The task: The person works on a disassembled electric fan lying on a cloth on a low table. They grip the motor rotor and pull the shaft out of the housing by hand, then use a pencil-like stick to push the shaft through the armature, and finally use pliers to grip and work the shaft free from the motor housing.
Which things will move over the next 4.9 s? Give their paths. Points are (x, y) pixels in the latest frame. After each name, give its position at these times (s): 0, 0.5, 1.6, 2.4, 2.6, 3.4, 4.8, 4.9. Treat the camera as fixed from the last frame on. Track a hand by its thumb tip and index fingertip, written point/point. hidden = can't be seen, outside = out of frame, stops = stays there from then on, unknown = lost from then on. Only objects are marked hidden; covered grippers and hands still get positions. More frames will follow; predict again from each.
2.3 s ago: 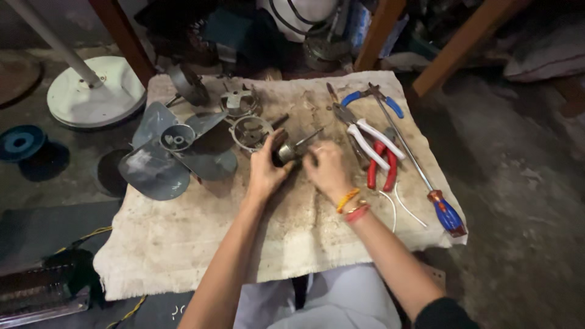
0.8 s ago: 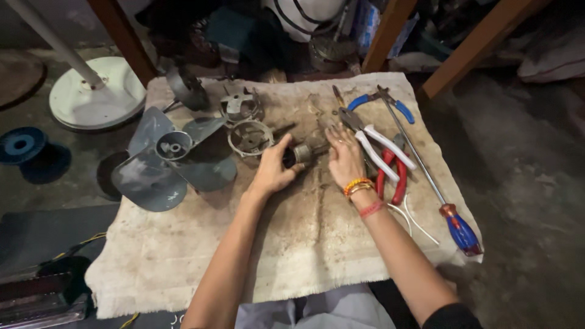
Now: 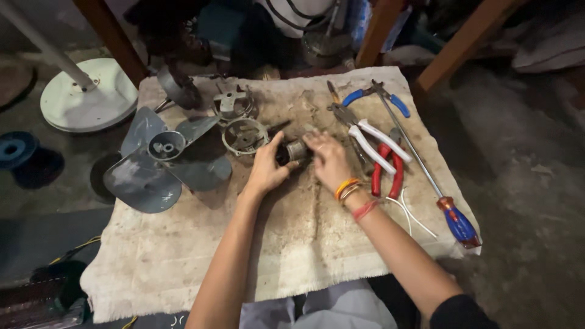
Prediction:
metal motor rotor with shaft: (295, 150) (296, 150) (288, 141) (288, 141) (290, 141) (283, 149) stops
flat rusty metal file: (313, 136) (323, 133) (307, 130) (310, 127) (319, 120) (287, 135) (288, 142) (292, 137)
left hand: (297, 164)/(282, 130) (298, 163)/(283, 130) (293, 151)/(283, 129) (293, 152)/(284, 127) (296, 157)/(284, 128) (286, 158)/(279, 142) (288, 155)/(283, 132) (292, 156)/(279, 134)
right hand: (321, 155)/(306, 136) (327, 151)/(313, 133) (314, 144)/(297, 128) (312, 141)/(299, 125) (320, 131)/(315, 117) (295, 154)/(283, 137) (294, 156)/(287, 146) (299, 151)/(293, 142)

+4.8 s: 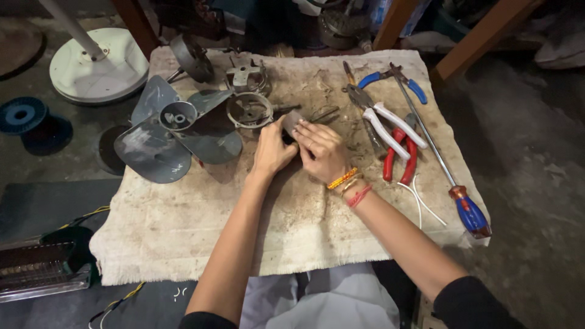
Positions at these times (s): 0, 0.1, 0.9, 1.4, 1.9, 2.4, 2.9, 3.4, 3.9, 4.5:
metal motor rotor with shaft: (291, 133) (292, 132) (305, 133) (295, 135) (291, 137) (292, 136) (290, 130) (291, 129) (290, 127) (294, 124)
flat rusty metal file: (297, 125) (302, 121) (335, 117) (302, 122) (296, 132) (301, 128) (300, 125) (302, 125) (298, 119) (303, 114)
left hand: (295, 139)/(292, 115) (300, 140)/(288, 117) (308, 149)/(300, 120) (302, 143)/(294, 122) (296, 139)/(294, 127) (298, 142)/(299, 126) (297, 134)/(295, 121) (303, 134)/(297, 119) (300, 132)/(294, 118) (297, 137)/(291, 110)
right hand: (302, 140)/(295, 130) (308, 136)/(302, 126) (334, 126)/(340, 110) (307, 137)/(303, 118) (305, 143)/(297, 134) (308, 141)/(300, 131) (299, 128)/(296, 114) (302, 123)/(297, 112) (300, 125)/(300, 122) (306, 121)/(303, 111)

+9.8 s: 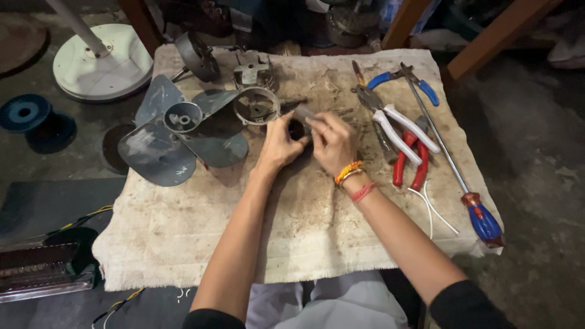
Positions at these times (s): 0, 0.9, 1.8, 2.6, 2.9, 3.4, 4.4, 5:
metal motor rotor with shaft: (298, 130) (321, 122) (296, 127) (297, 129) (298, 129) (296, 126) stops
flat rusty metal file: (305, 117) (351, 101) (316, 113) stops
left hand: (306, 138)/(292, 109) (313, 144)/(318, 107) (298, 139)/(284, 115) (294, 141)/(287, 117) (300, 140)/(288, 115) (298, 139)/(286, 115) stops
right hand: (315, 127)/(308, 119) (350, 101)/(356, 96) (321, 123)/(312, 110) (321, 136)/(308, 117) (322, 138)/(306, 115) stops

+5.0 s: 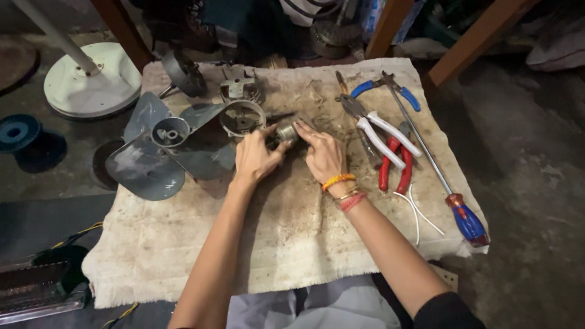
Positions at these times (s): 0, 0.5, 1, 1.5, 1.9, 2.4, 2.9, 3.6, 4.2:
right hand: (315, 148)/(295, 125) (317, 147)/(297, 124) (316, 146)/(296, 122) (318, 148)/(300, 125) (319, 146)/(300, 122) (321, 145)/(303, 120) stops

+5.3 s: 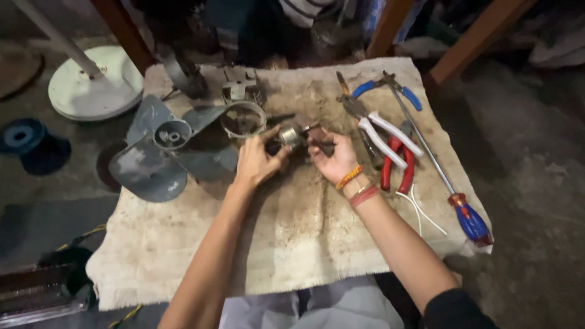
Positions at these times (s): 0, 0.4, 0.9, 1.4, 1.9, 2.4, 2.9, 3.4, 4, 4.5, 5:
flat rusty metal file: (320, 140) (319, 137) (319, 139) (317, 137) (320, 138) (315, 133) (315, 133) (330, 123) (308, 128) (324, 135) (332, 138)
left hand: (286, 147)/(276, 125) (289, 148)/(278, 125) (289, 150)/(279, 124) (286, 148)/(276, 126) (290, 150)/(278, 127) (292, 156)/(281, 131) (281, 145)/(269, 125) (290, 148)/(275, 127) (291, 151)/(278, 127) (289, 150)/(276, 126) (298, 153)/(283, 126)
right hand: (325, 133)/(316, 125) (324, 136)/(317, 127) (325, 137)/(317, 130) (326, 141)/(314, 124) (326, 139)/(313, 124) (326, 138)/(317, 126) (326, 141)/(313, 123) (329, 134)/(319, 109) (316, 144)/(299, 126) (324, 145)/(316, 133) (355, 132)/(361, 127)

